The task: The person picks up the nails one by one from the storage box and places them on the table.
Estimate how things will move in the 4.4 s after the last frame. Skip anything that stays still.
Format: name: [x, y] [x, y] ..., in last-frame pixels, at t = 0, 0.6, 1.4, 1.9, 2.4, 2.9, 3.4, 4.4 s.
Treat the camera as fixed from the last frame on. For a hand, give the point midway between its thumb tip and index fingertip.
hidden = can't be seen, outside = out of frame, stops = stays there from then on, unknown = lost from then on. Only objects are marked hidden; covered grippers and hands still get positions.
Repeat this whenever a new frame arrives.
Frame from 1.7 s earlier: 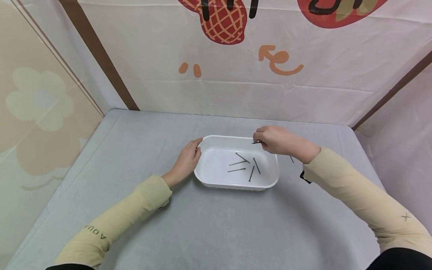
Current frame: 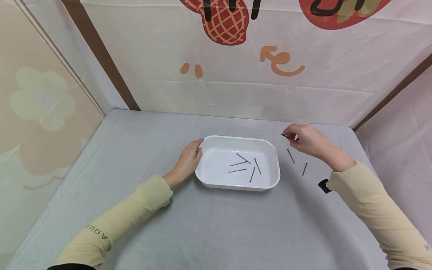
dark metal nail: [288, 137] [295, 137] [302, 140] [306, 141] [309, 143] [310, 145] [309, 149] [306, 152]
right hand: [278, 139] [285, 137] [293, 137] [298, 138] [301, 139] [301, 143] [300, 147] [299, 149]

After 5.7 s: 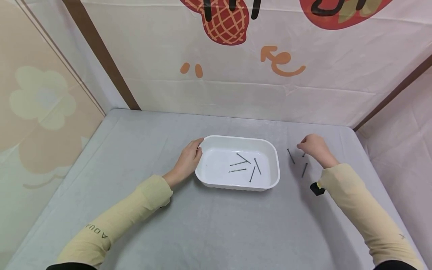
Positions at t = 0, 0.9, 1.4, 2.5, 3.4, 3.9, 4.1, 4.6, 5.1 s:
right hand: [292, 146] [281, 145] [276, 147] [267, 151] stops

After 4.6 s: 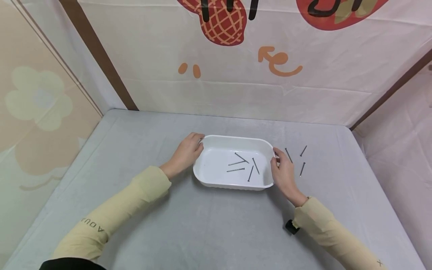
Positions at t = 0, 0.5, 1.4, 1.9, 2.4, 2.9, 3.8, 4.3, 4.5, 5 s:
left hand: [195, 139] [198, 138] [205, 137] [210, 137] [215, 139] [221, 142] [229, 146] [233, 147] [234, 147] [239, 150]

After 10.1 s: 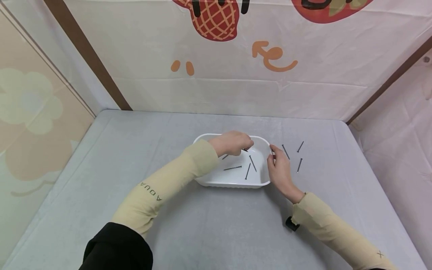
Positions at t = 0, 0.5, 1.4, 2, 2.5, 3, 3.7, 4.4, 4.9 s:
dark metal nail: [244, 150] [245, 151] [240, 148] [237, 145] [231, 139] [225, 131] [212, 125] [198, 125] [191, 127]
left hand: [232, 149] [233, 148] [228, 147] [224, 143] [218, 138] [213, 132] [203, 126] [190, 126] [184, 127]

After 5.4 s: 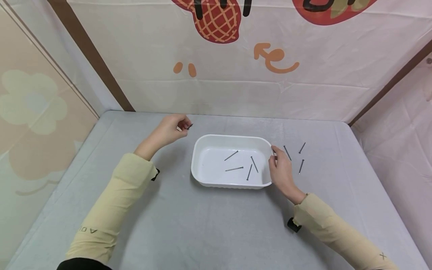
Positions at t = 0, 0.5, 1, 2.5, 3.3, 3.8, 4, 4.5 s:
dark metal nail: [186, 130] [180, 134] [176, 136] [176, 147] [177, 152] stops
left hand: [180, 129] [173, 131] [169, 133] [168, 144] [167, 150] [167, 147] [167, 145] [173, 141]

